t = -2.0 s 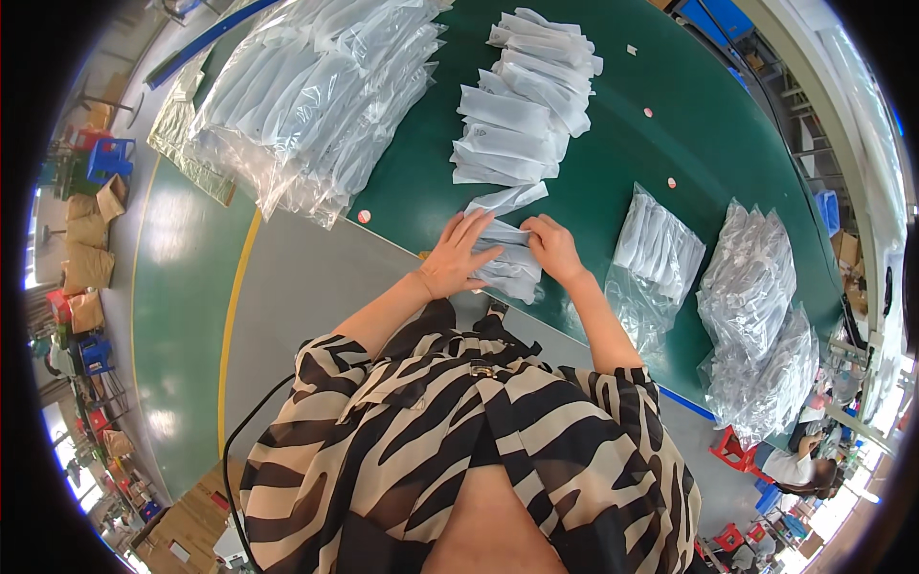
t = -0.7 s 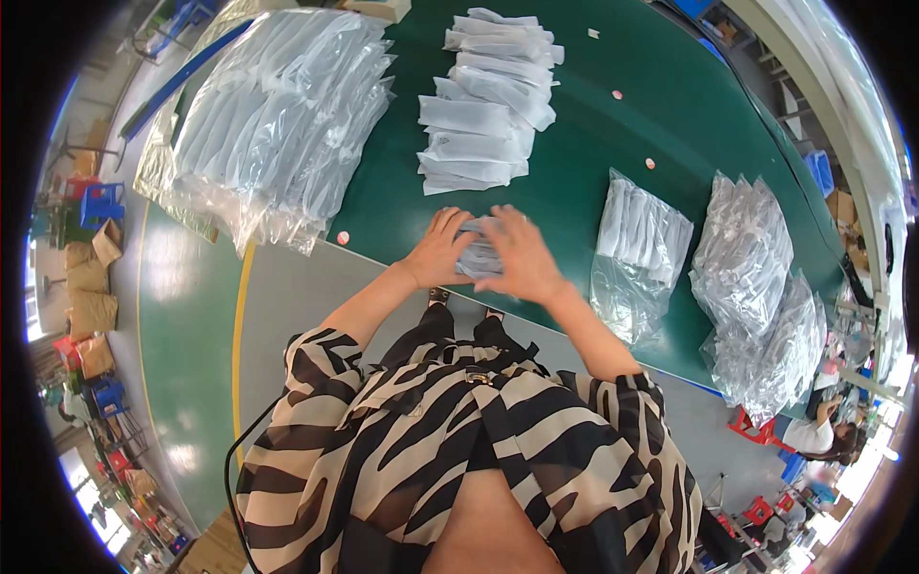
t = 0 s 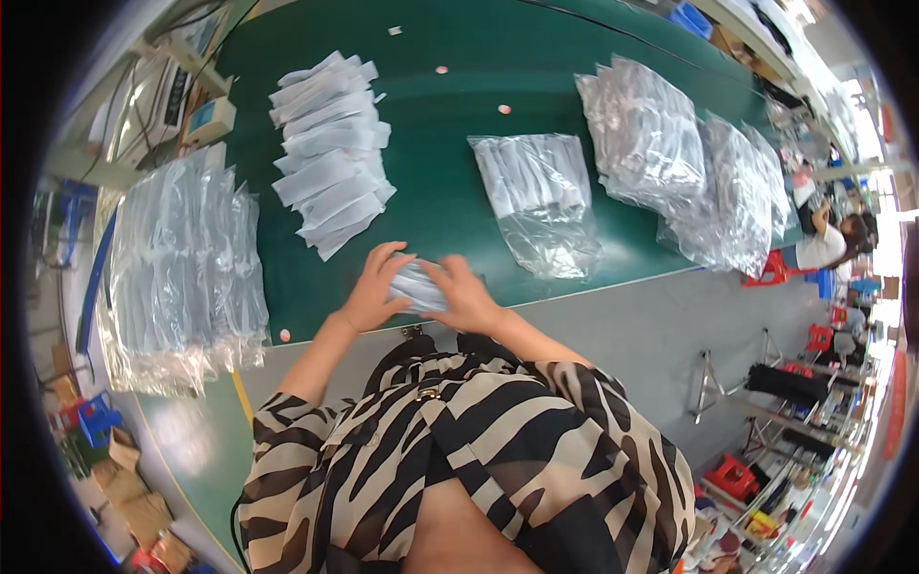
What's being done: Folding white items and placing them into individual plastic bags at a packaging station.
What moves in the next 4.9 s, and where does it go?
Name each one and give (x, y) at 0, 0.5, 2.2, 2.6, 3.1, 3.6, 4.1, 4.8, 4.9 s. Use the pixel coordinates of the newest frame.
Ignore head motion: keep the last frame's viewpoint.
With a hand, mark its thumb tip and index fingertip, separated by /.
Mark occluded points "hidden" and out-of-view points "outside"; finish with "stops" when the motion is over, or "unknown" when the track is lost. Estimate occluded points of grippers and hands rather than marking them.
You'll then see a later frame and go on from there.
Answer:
clear plastic bag of white items: (537, 201) (543, 194) (546, 218) stops
bundle of white sleeves: (416, 286) (584, 288) hidden hidden hidden hidden hidden hidden hidden
bundle of white sleeves: hidden hidden (368, 306) (414, 340) (400, 328) (399, 313) (401, 321) (405, 306) (403, 309)
white sleeve: hidden hidden (352, 272) (382, 303) hidden hidden hidden hidden hidden
left hand: (415, 303)/(411, 258) (576, 256)/(572, 243) (379, 330)/(368, 319) (397, 353)/(396, 334) (388, 352)/(379, 343) (395, 340)/(387, 315) (392, 343)/(385, 319) (399, 334)/(398, 300) (399, 336)/(390, 301)
right hand: (430, 315)/(426, 262) (578, 313)/(610, 282) (391, 285)/(381, 271) (418, 313)/(416, 297) (417, 308)/(407, 300) (365, 264)/(368, 248) (403, 281)/(394, 276) (386, 256)/(383, 243) (391, 268)/(389, 256)

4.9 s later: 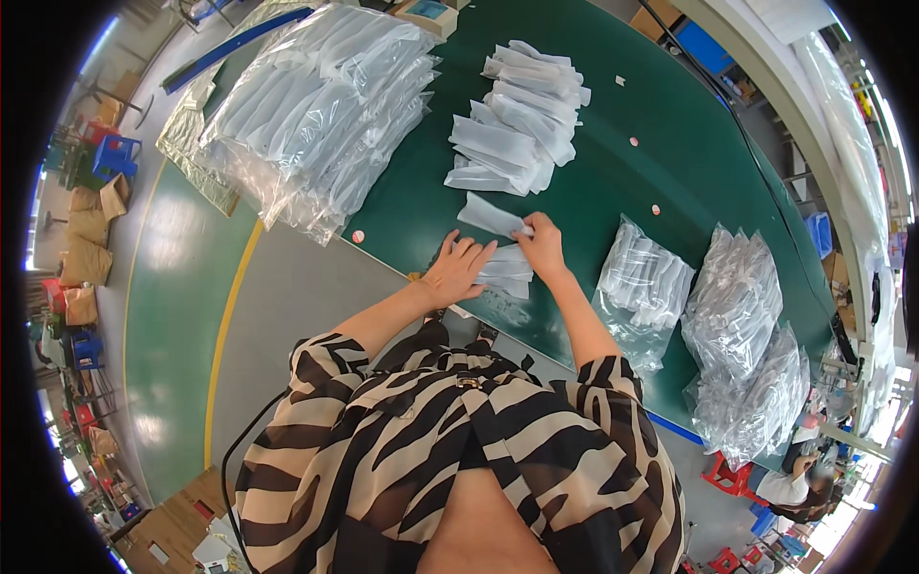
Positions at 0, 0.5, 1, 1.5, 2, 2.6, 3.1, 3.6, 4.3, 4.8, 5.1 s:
clear plastic bag of white items: (640, 290) (640, 290) (640, 290) (640, 290) (640, 290) (640, 290) (640, 290) (656, 287) (675, 291) (677, 282) (677, 282)
bundle of white sleeves: (504, 271) (500, 267) (498, 269) (500, 272) (526, 272) (529, 253) (536, 244) (636, 388) (659, 332) hidden hidden
left hand: (479, 289)/(502, 257) (470, 285)/(491, 247) (472, 287)/(489, 236) (474, 288)/(493, 240) (501, 287)/(527, 249) (508, 278)/(535, 235) (522, 262)/(544, 229) (626, 350)/(640, 339) (662, 326)/(666, 322) (658, 343)/(663, 341) (643, 357)/(651, 355)
right hand: (518, 233)/(525, 223) (514, 193)/(522, 178) (510, 164)/(511, 147) (523, 191)/(527, 182) (555, 263)/(554, 254) (518, 283)/(550, 233) (529, 268)/(555, 225) (625, 407)/(632, 387) (674, 334)/(667, 316) (642, 277)/(675, 279) (635, 261)/(674, 266)

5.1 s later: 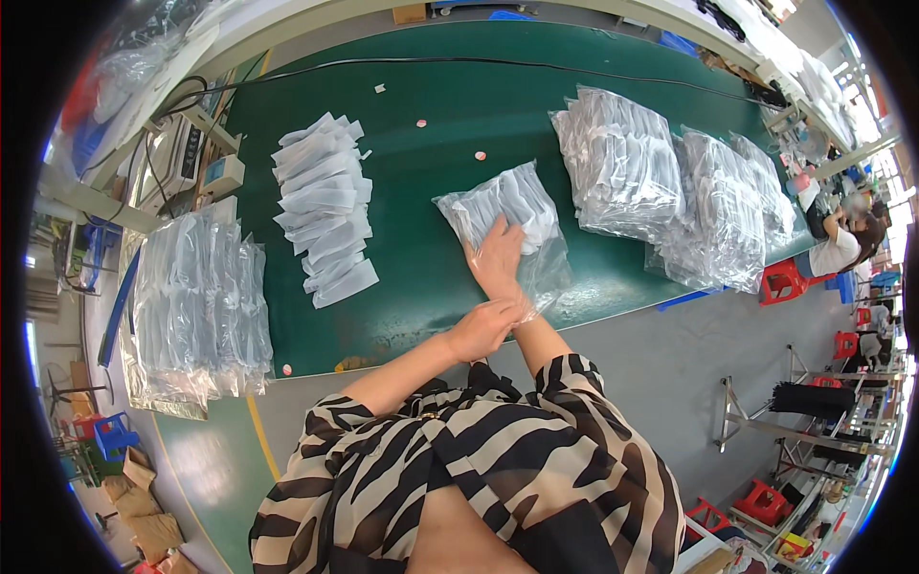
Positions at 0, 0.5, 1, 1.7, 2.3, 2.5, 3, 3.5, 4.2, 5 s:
clear plastic bag of white items: (507, 232) (489, 230) (485, 233) (488, 236) (489, 248) (495, 251) (500, 248) stops
bundle of white sleeves: hidden hidden hidden hidden hidden hidden (347, 311) (348, 324) (334, 341) (335, 336)
left hand: (513, 326)/(517, 319) (493, 319)/(494, 314) (477, 316)/(476, 312) (488, 324)/(489, 317) (467, 335)/(468, 331) (472, 336)/(473, 331) (479, 359)/(480, 352) (453, 380)/(448, 375) (331, 357)/(328, 344) (331, 350)/(326, 340)
right hand: (466, 247)/(505, 218) (470, 245)/(481, 212) (494, 252)/(499, 246) (444, 242)/(456, 244) (487, 244)/(492, 244) (501, 263)/(503, 255) (442, 245)/(442, 212) (376, 323)/(371, 305) (341, 324)/(339, 322) (343, 329)/(339, 322)

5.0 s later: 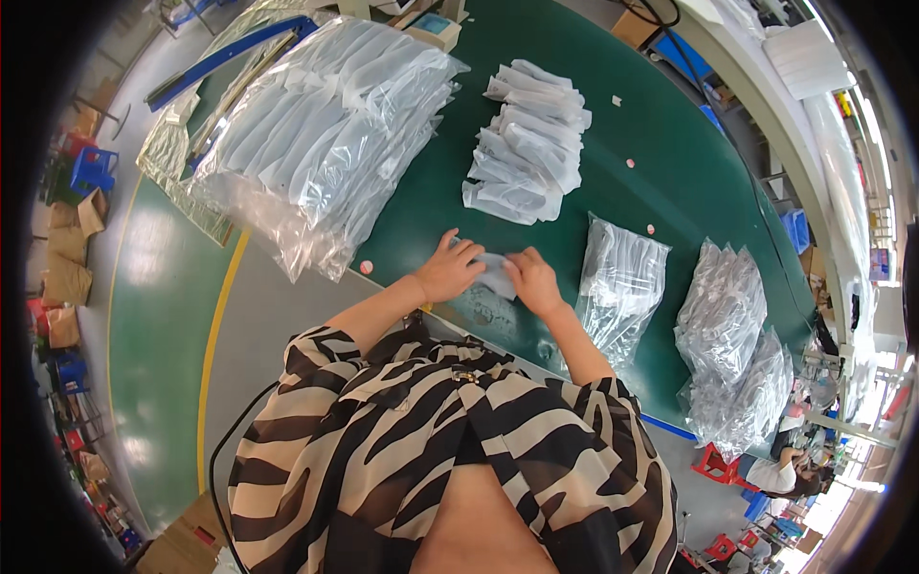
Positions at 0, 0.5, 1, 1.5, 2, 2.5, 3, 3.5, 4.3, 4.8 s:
bundle of white sleeves: (494, 274) (504, 271) (502, 285) (505, 293) (517, 297) (524, 312) (507, 294) (522, 305) (533, 265) (535, 265)
white sleeve: hidden hidden hidden hidden (470, 230) (470, 230) (504, 272) hidden hidden hidden
left hand: (470, 281)/(477, 269) (475, 279)/(485, 269) (477, 296)/(493, 270) (478, 300)/(497, 277) (491, 299)/(511, 282) (497, 320)/(516, 301) (484, 310)/(503, 282) (493, 319)/(520, 287) (521, 296)/(520, 255) (531, 291)/(522, 285)
right hand: (507, 274)/(507, 264) (523, 283)/(531, 275) (567, 179)/(579, 169) (552, 257)/(557, 247) (536, 290)/(537, 284) (536, 270)/(532, 256) (526, 277)/(521, 268) (551, 264)/(558, 259) (527, 315)/(531, 306) (524, 299)/(570, 274)

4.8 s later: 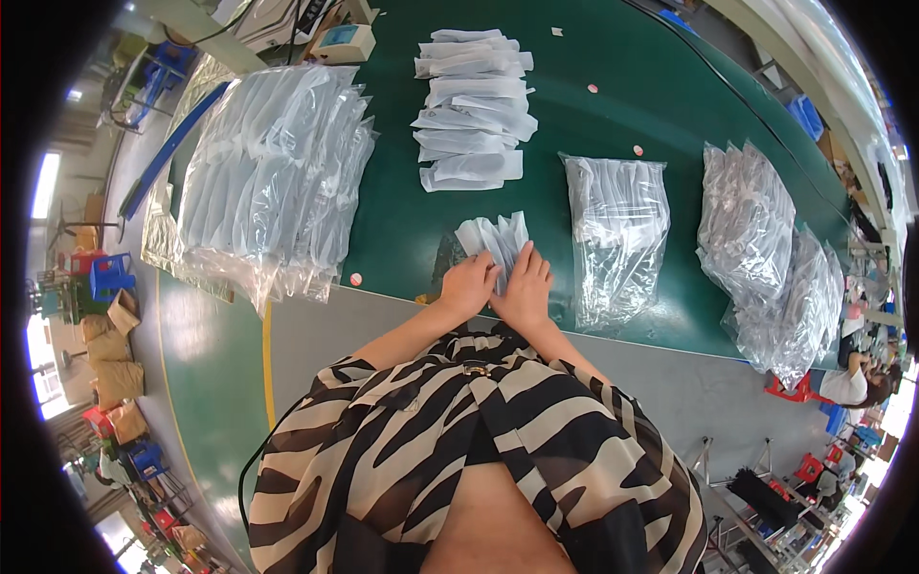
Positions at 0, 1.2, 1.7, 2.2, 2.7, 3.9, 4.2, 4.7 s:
clear plastic bag of white items: (617, 238) (617, 238) (617, 238) (617, 238) (617, 238) (642, 216) (647, 218) (631, 227)
bundle of white sleeves: (494, 244) (510, 233) (502, 233) (502, 233) (527, 234) (661, 310) (677, 284) (658, 270)
left hand: (497, 272)/(488, 268) (511, 202)/(502, 204) (480, 175)/(477, 182) (514, 213)/(501, 214) (518, 242)/(539, 198) (666, 300)/(668, 297) (673, 297)/(675, 293) (646, 325)/(648, 318)
right hand: (495, 281)/(534, 243) (514, 264)/(541, 222) (510, 267)/(535, 224) unknown

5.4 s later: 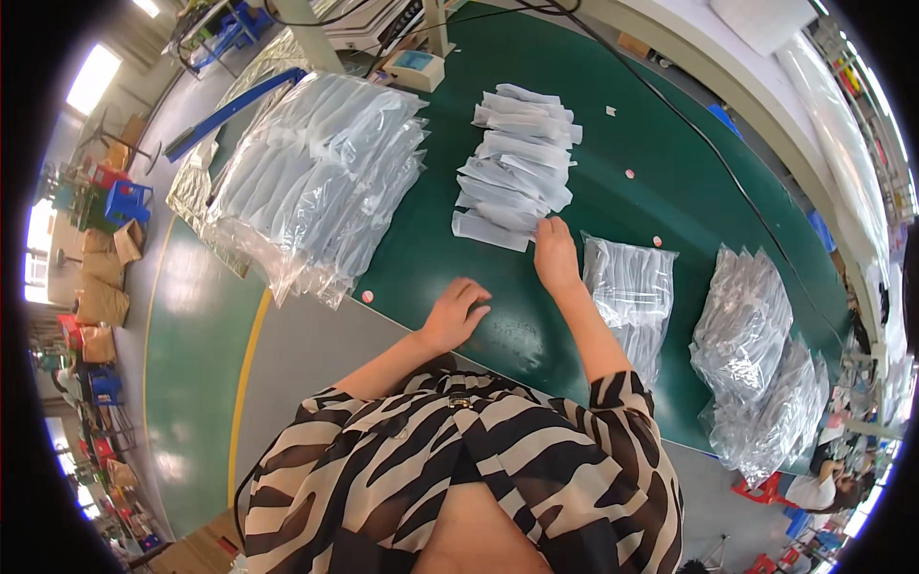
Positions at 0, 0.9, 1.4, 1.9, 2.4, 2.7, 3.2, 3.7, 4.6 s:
bundle of white sleeves: (490, 232) (483, 288) (487, 285) (482, 278) (491, 294) (486, 300) (484, 291) (483, 308) (502, 274)
left hand: (486, 313)/(487, 300) (463, 284)/(465, 277) (466, 289)/(474, 278) (461, 285)/(476, 266) (463, 304)/(480, 274) (461, 313)/(477, 275) (461, 304)/(476, 271) (459, 326)/(473, 281) (490, 307)/(482, 263)
right hand: (541, 232)/(540, 221) (507, 266)/(507, 261) (506, 255)/(508, 246) (503, 273)/(502, 265) (516, 206)/(516, 192) (511, 252)/(513, 255) (510, 256)/(504, 250) (512, 238)/(511, 236) (510, 316)/(513, 310)

